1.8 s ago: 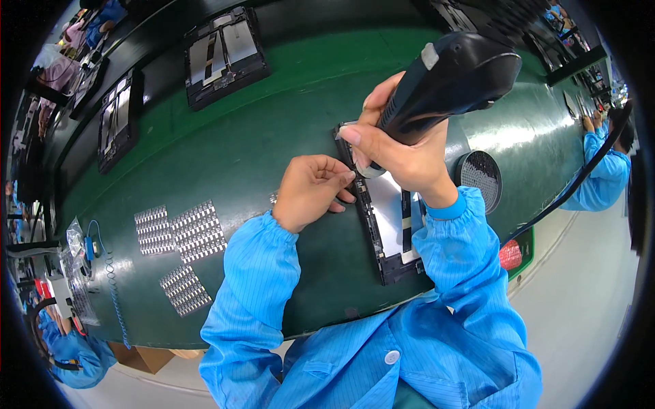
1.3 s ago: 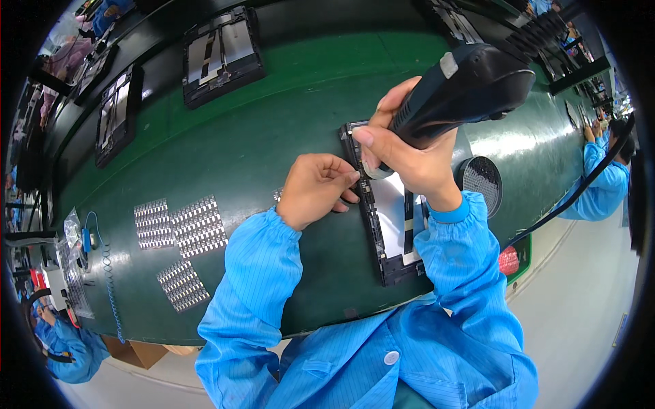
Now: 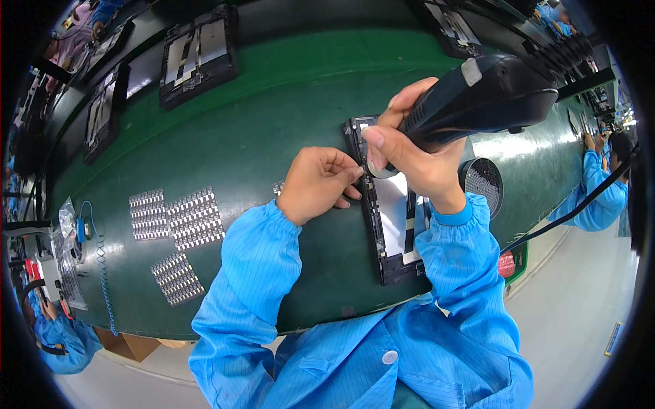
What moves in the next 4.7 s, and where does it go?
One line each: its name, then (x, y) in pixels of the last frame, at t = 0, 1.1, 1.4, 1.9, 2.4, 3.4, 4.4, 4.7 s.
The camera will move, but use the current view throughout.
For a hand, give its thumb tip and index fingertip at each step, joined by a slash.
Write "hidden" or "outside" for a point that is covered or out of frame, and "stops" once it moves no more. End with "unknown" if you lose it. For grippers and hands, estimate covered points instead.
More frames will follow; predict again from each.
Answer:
black electric screwdriver: (466, 104) (545, 143) (552, 157) (510, 131) (506, 91) (516, 100) (521, 126) (519, 125)
open black tablet chassis: (395, 207) (395, 207) (415, 185) (328, 1) (302, 18) stops
open black tablet chassis: (198, 59) (198, 59) (198, 59) (198, 59) (180, 35) (443, 149) (382, 182) (382, 182)
left hand: (359, 171)/(357, 175) (358, 174)/(356, 171) (408, 272)/(417, 255) (278, 68)/(283, 41) (140, 98)/(139, 69) (402, 215)/(428, 170) (285, 194)/(273, 177) (293, 186)/(285, 179)
right hand: (369, 132)/(398, 101) (471, 121)/(503, 99) (504, 141)/(526, 122) (472, 141)/(489, 108) (496, 117)/(508, 94) (509, 118)/(521, 100) (478, 135)/(497, 116) (478, 134)/(494, 112)

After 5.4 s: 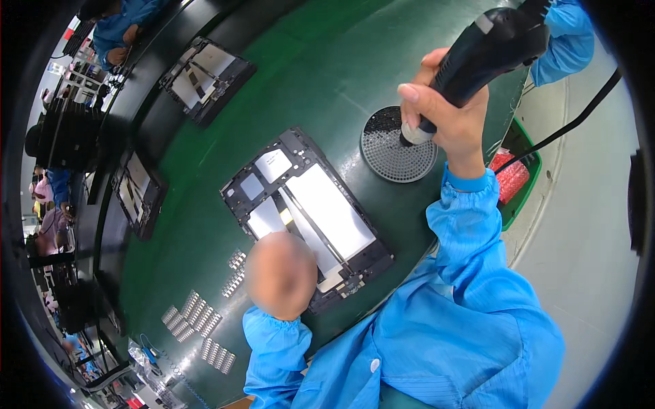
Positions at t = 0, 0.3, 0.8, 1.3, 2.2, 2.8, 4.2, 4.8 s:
black electric screwdriver: (476, 63) (481, 72) (469, 64) (454, 62) (266, 228) (206, 233) (310, 109) (473, 79)
left hand: (308, 258)/(299, 267) (323, 244)/(320, 247) (326, 244)/(323, 240) (312, 251)/(308, 252) (261, 248)/(258, 246) (264, 249)/(257, 247) (263, 232)/(256, 233) (255, 233)/(246, 234)
right hand: (405, 90)/(420, 61) (405, 102)/(421, 76) (405, 93)/(420, 64) (390, 95)/(405, 67) (232, 270)/(206, 227) (203, 271)/(182, 241) (235, 225)/(233, 174) (396, 121)/(407, 90)

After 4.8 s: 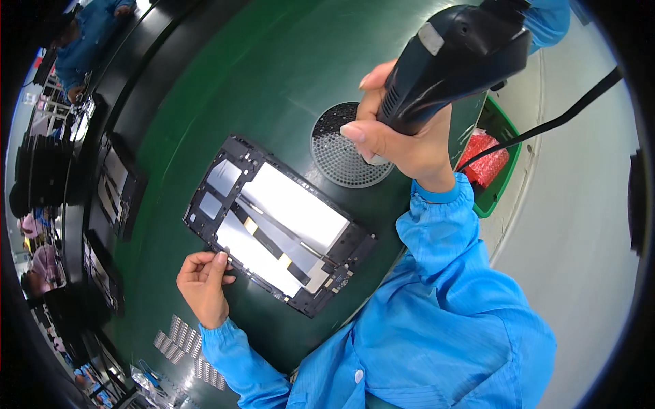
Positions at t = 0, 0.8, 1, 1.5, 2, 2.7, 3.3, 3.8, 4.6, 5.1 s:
black electric screwdriver: (445, 70) (450, 69) (449, 70) (468, 64) (150, 289) (158, 302) (134, 253) (138, 250) (209, 228) (243, 208)
open black tablet chassis: (278, 225) (278, 225) (278, 225) (278, 225) (278, 225) (278, 225) (278, 225) (278, 225) (158, 213) (83, 201)
left hand: (222, 255)/(213, 255) (222, 252)/(213, 252) (221, 252)/(214, 252) (215, 257)/(216, 256) (253, 281)/(238, 269) (251, 278)/(240, 273) (219, 284)/(213, 283) (217, 284)/(213, 285) (222, 249)/(202, 233) (126, 270)/(110, 251)
right hand: (348, 131)/(360, 91) (363, 133)/(374, 93) (361, 129)/(377, 83) (357, 126)/(374, 75) (174, 302)/(134, 268) (176, 307)/(139, 280) (159, 291)/(136, 269) (167, 292)/(145, 277) (189, 253)/(172, 213) (213, 262)/(202, 230)

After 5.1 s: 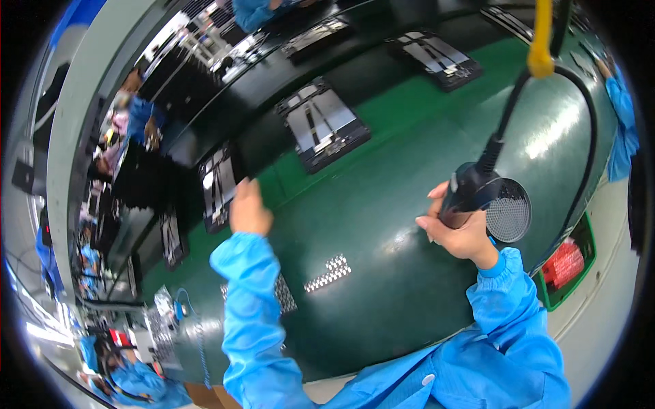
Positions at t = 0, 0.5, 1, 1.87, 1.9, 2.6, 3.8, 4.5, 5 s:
black electric screwdriver: (469, 194) (429, 174) (436, 177) (571, 110) (569, 110) (566, 109) (583, 133) (577, 115) (589, 121)
open black tablet chassis: (220, 186) (213, 176) (238, 183) (439, 226) (444, 224) (449, 222) (449, 222) (449, 222) (423, 233)
round perforated screw tray: (506, 210) (506, 210) (506, 210) (506, 210) (506, 210) (496, 205) (497, 134) (496, 204) (507, 219)
left hand: (257, 206)/(254, 182) (198, 221)/(190, 203) (194, 230)/(188, 219) (437, 280)/(434, 247) (450, 268)/(447, 234) (516, 223)/(519, 165) (525, 151)/(510, 107) (492, 189)/(493, 171) (462, 313)/(465, 284)
right hand: (420, 223)/(429, 197) (420, 203)/(426, 181) (426, 206)/(439, 183) (566, 119)/(559, 112) (563, 118)/(556, 112) (558, 123)/(556, 113) (571, 136)/(570, 125) (558, 119)/(566, 118) (561, 122)/(571, 116)

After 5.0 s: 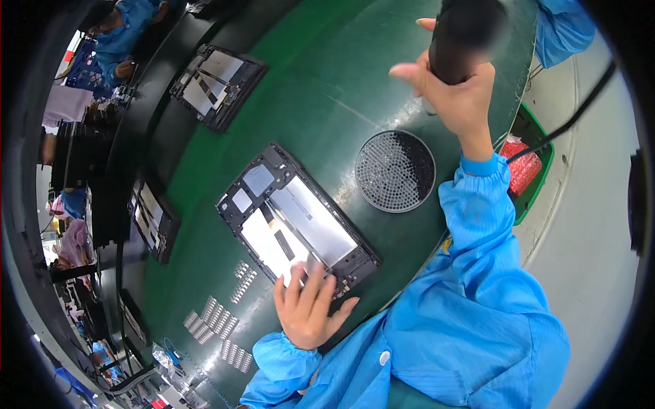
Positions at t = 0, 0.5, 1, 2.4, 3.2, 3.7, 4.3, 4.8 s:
black electric screwdriver: (461, 41) (421, 65) (367, 101) (356, 188) (243, 247) (219, 243) (217, 232) (219, 232)
open black tablet chassis: (297, 225) (317, 218) stops
narrow strip of metal clips: (244, 281) (244, 281) (244, 281) (231, 299) (223, 301) stops
left hand: (345, 300)/(329, 280) (367, 273)/(351, 249) (352, 275)/(333, 254) (247, 283)/(239, 279) (260, 252)/(259, 248) (261, 247)/(258, 244) (261, 245)/(222, 211) (260, 250)/(226, 215)
right hand: (400, 63)/(422, 45) (350, 119)/(363, 82) (314, 149)/(322, 120) (321, 195)/(320, 159) (235, 264)/(221, 240) (217, 274)/(203, 254) (214, 274)/(208, 254) (217, 265)/(203, 249)

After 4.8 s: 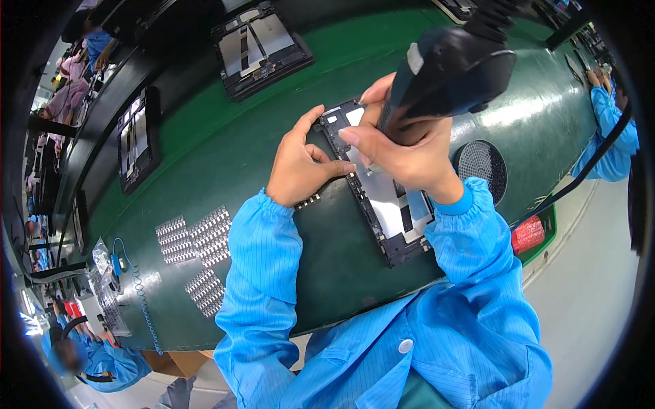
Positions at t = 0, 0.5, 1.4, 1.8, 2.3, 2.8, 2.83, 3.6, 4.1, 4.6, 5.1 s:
black electric screwdriver: (440, 84) (454, 89) (575, 82) (576, 97) (568, 93) (579, 87) (576, 84) (480, 57) (483, 64) (531, 67) (554, 138)
open black tablet chassis: (384, 186) (384, 186) (384, 186) (384, 186) (384, 186) (384, 186) (384, 186) (384, 186) (384, 186) (384, 186) (422, 103)
left hand: (350, 169)/(321, 111) (377, 151)/(356, 103) (447, 128)/(420, 82) (476, 119)/(452, 73) (483, 117)/(461, 73) (452, 116)/(433, 78) (450, 117)/(430, 79) (416, 127)/(400, 93) (411, 125)/(400, 89) (415, 126)/(397, 94) (448, 187)/(449, 170)
right hand: (351, 135)/(366, 95) (375, 135)/(390, 98) (536, 82)/(541, 60) (552, 92)/(557, 86) (545, 91)/(551, 84) (545, 83)/(552, 71) (539, 83)/(547, 69) (426, 91)/(434, 67) (424, 99)/(433, 75) (472, 78)/(483, 54) (536, 130)/(533, 115)

